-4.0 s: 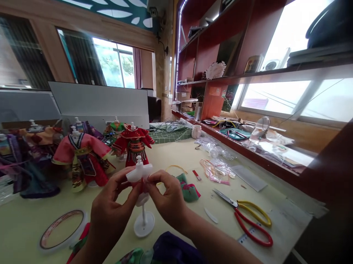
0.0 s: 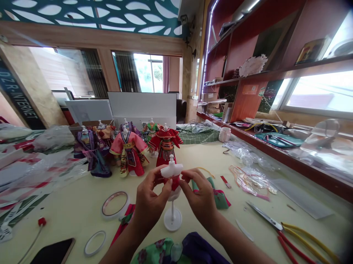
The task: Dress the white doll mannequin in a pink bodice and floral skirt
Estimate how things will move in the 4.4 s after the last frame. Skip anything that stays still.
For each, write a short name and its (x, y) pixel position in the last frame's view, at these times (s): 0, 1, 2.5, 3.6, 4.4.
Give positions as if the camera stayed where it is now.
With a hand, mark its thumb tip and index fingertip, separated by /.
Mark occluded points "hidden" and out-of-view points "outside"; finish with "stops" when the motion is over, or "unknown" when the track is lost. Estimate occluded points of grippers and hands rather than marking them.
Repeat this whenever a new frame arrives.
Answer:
white doll mannequin on stand: (172, 187) (174, 187) (174, 190) (174, 189) (194, 223)
pink bodice fabric: (174, 182) (175, 184) (174, 188) (172, 186) (192, 209)
left hand: (171, 179)/(168, 167) (173, 180)/(172, 168) (176, 184)/(176, 171) (176, 185)/(176, 169) (183, 224)/(192, 210)
right hand: (182, 180)/(179, 175) (179, 176)/(180, 167) (179, 179)/(182, 170) (178, 179)/(182, 172) (208, 220)/(195, 208)

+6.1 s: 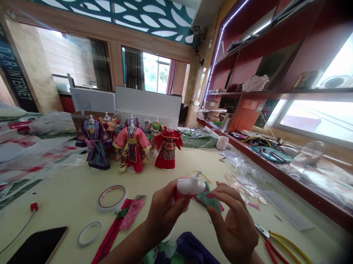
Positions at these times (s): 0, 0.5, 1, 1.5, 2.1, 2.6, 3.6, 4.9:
white doll mannequin on stand: (188, 193) (177, 188) (168, 174) (163, 171) (167, 182) (177, 191) (159, 196) outside
pink bodice fabric: (181, 194) (176, 186) (165, 178) (160, 175) (171, 172) (181, 184) (163, 179) (165, 244)
small white tape roll: (89, 233) (89, 233) (89, 233) (131, 216) (183, 195) (191, 186) (175, 180) (188, 239)
green floral and purple skirt: (179, 250) (179, 250) (179, 250) (179, 250) (179, 250) (179, 250) outside outside
left hand: (188, 195)/(191, 188) (180, 183)/(181, 182) (169, 180)/(171, 169) (164, 177)/(165, 168) (168, 166)/(175, 165) (180, 178)/(185, 178) (159, 172)/(172, 172) (163, 234)/(173, 232)
right hand: (210, 206)/(213, 196) (190, 200)/(185, 195) (103, 244)/(96, 251) (68, 251)/(66, 253) (191, 195)/(186, 195) (202, 185)/(197, 187) outside (194, 254)/outside

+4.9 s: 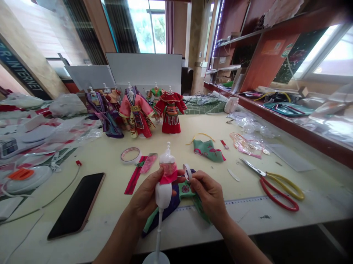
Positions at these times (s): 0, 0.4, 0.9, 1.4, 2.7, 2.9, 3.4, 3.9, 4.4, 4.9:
white doll mannequin on stand: (165, 188) (174, 188) (172, 179) (172, 173) (177, 176) (177, 177) (178, 178) (178, 177) (173, 173) (173, 172)
pink bodice fabric: (168, 173) (179, 176) (177, 168) (176, 159) (181, 163) (181, 163) (182, 164) (182, 164) (176, 158) (177, 158)
small white tape roll: (188, 172) (192, 167) (192, 162) (190, 168) (189, 175) (189, 175) (189, 177) (189, 178) (183, 175) (182, 175)
left hand: (166, 167)/(174, 167) (175, 167)/(186, 165) (172, 160)/(182, 158) (173, 152)/(187, 157) (180, 157)/(186, 167) (180, 157)/(185, 166) (180, 158)/(188, 165) (181, 159)/(186, 165) (174, 154)/(179, 165) (175, 154)/(179, 164)
right hand: (191, 178)/(190, 184) (192, 170)/(191, 175) (193, 167)/(191, 170) (192, 173)/(192, 176) (191, 179)/(188, 185) (192, 182)/(187, 185) (192, 186)/(189, 186) (191, 185)/(188, 186) (192, 182)/(186, 175) (191, 180)/(184, 180)

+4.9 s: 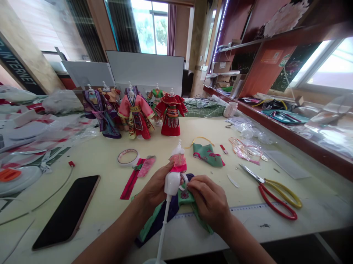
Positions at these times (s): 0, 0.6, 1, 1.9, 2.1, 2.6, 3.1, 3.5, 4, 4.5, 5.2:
white doll mannequin on stand: (174, 178) (170, 179) (179, 189) (176, 187) (176, 187) (177, 189) (180, 189) (180, 189) (182, 189) (181, 188) (182, 183)
pink bodice fabric: (178, 163) (175, 165) (186, 176) (182, 173) (182, 174) (183, 176) (186, 176) (187, 176) (189, 178) (189, 177) (188, 172)
small white tape roll: (184, 182) (196, 182) (197, 177) (199, 166) stops
left hand: (176, 159)/(181, 170) (172, 158)/(181, 160) (184, 169)/(189, 168) (180, 166)/(188, 172) (179, 166)/(188, 170) (180, 169)/(187, 169) (185, 168)/(190, 169) (185, 170)/(189, 173) (187, 171)/(186, 180) (188, 170)/(189, 177) (187, 166)/(186, 172)
right hand: (193, 188)/(185, 187) (204, 172)/(202, 178) (202, 164)/(201, 169) (201, 164)/(198, 165) (202, 165)/(199, 167) (198, 167)/(199, 173) (204, 167)/(203, 173) (208, 169)/(204, 174) (204, 174)/(206, 178) (206, 174)/(203, 177) (274, 197)/(276, 191)

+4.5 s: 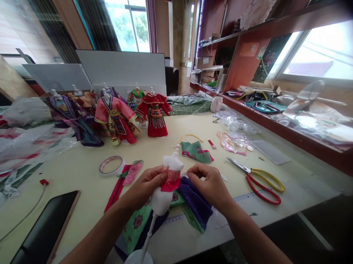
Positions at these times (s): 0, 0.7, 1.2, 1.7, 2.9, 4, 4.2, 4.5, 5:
white doll mannequin on stand: (164, 194) (164, 188) (160, 186) (157, 190) (159, 190) (157, 188) (156, 185) (161, 180) (165, 179)
pink bodice fabric: (172, 180) (171, 175) (166, 173) (163, 177) (166, 176) (163, 174) (161, 171) (166, 167) (170, 167)
red and yellow handled scissors: (256, 180) (256, 177) (257, 205) (213, 217) (206, 212) (230, 186) stops
left hand: (169, 173)/(173, 180) (168, 170)/(170, 176) (164, 165)/(168, 173) (159, 168)/(166, 174) (163, 169)/(170, 172) (162, 167)/(167, 171) (160, 166)/(166, 173) (164, 160)/(170, 166) (167, 160)/(174, 162)
right hand: (191, 174)/(188, 178) (260, 186)/(262, 179) (264, 215)/(245, 200) (214, 246)/(209, 226) (209, 229)/(208, 224) (233, 191)/(233, 184) (235, 190)/(233, 184) (221, 173)/(217, 174) (207, 166)/(208, 171)

